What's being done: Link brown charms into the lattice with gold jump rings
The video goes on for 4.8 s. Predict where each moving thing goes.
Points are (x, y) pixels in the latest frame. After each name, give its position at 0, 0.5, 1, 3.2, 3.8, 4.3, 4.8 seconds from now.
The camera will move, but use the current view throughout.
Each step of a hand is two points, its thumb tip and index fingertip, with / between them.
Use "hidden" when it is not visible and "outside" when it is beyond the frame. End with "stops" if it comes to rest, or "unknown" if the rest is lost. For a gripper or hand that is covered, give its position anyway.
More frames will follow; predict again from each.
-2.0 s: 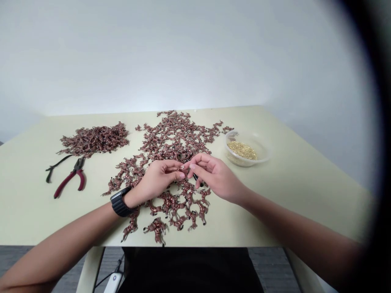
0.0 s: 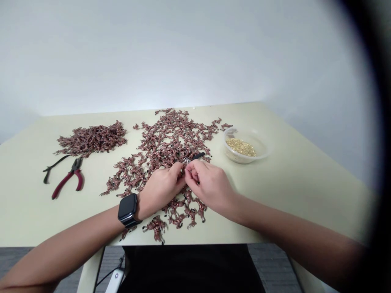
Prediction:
brown charm: (184, 169) (185, 169) (183, 169) (177, 162) (185, 168) stops
left hand: (185, 175)/(182, 174) (189, 177)/(186, 182) (192, 177)/(186, 175) (178, 160)/(178, 166) (188, 170)/(186, 173) (189, 172)/(187, 173) (187, 176)/(184, 177)
right hand: (189, 171)/(190, 176) (187, 171)/(190, 165) (188, 166)/(191, 165) unknown

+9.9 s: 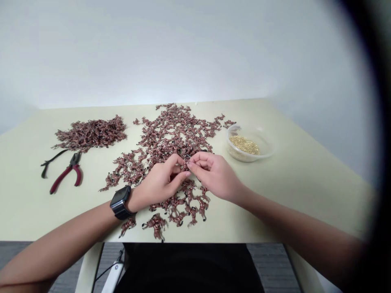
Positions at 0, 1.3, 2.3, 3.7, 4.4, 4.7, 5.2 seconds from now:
black-handled pliers: (193, 161) (193, 161) (198, 144) (197, 154) (194, 160) stops
brown charm: (185, 167) (186, 169) (180, 156) (181, 159) (176, 155) stops
gold jump ring: (188, 165) (189, 166) (181, 156) (183, 158) (178, 155) stops
left hand: (189, 174)/(184, 171) (188, 178)/(186, 171) (181, 157)/(183, 161) (183, 159)/(183, 167) (177, 158)/(182, 156) (177, 159)/(181, 157) (178, 159)/(181, 159)
right hand: (188, 165)/(192, 170) (190, 167)/(194, 173) (212, 143)/(219, 158) (195, 160)/(195, 157) (194, 167)/(197, 169) stops

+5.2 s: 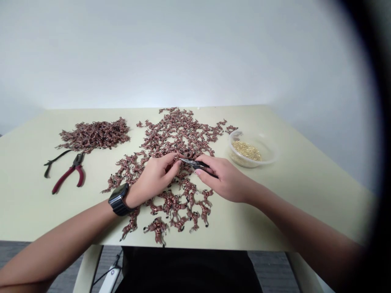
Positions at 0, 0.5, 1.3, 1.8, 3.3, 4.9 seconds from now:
black-handled pliers: (198, 165) (197, 167) (196, 166) (197, 167) (196, 168) (199, 155)
brown charm: (179, 160) (180, 160) (177, 161) (179, 162) (178, 163) (175, 149)
left hand: (180, 163)/(183, 162) (176, 165)/(181, 153) (183, 165)/(175, 176) (183, 166)/(175, 177) (178, 168)/(170, 177) (174, 155)/(178, 154)
right hand: (197, 171)/(199, 174) (198, 163)/(198, 179) (197, 173)/(195, 165) (198, 174)/(196, 165) (196, 176)/(195, 166) (203, 158)/(201, 166)

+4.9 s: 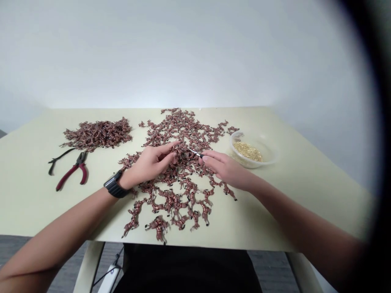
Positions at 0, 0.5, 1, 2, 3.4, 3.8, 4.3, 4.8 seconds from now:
black-handled pliers: (200, 155) (199, 164) (197, 166) (197, 166) (201, 163) (201, 164) (199, 167) (198, 163)
brown charm: (177, 149) (179, 158) (178, 161) (179, 160) (181, 158) (182, 158) (185, 160) (180, 156)
left hand: (175, 155)/(179, 154) (179, 161)/(178, 170) (178, 164)/(169, 176) (180, 166)/(188, 163) (182, 161)/(178, 177) (182, 162)/(175, 177) (176, 170)/(187, 156) (181, 160)/(179, 174)
right hand: (204, 158)/(202, 166) (199, 171)/(197, 161) (197, 174)/(196, 163) (197, 173)/(197, 172) (202, 171)/(199, 159) (203, 172)/(199, 160) (200, 166)/(198, 177) (199, 173)/(196, 163)

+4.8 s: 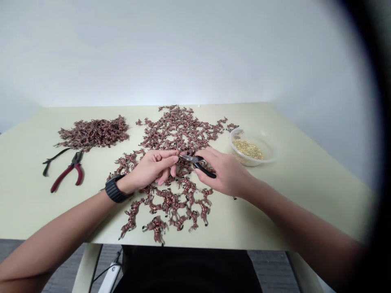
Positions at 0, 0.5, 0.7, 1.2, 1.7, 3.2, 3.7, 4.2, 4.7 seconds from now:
left hand: (179, 159)/(177, 173) (177, 157)/(174, 175) (178, 157)/(184, 162) (174, 159)/(181, 145) (178, 157)/(186, 152) unknown
right hand: (198, 172)/(195, 161) (198, 171)/(194, 161) (197, 170)/(195, 164) (194, 159)/(191, 173) (194, 169)/(193, 159) (188, 162)/(189, 168) (191, 164)/(193, 166) (193, 166)/(192, 160) (194, 173)/(191, 162)

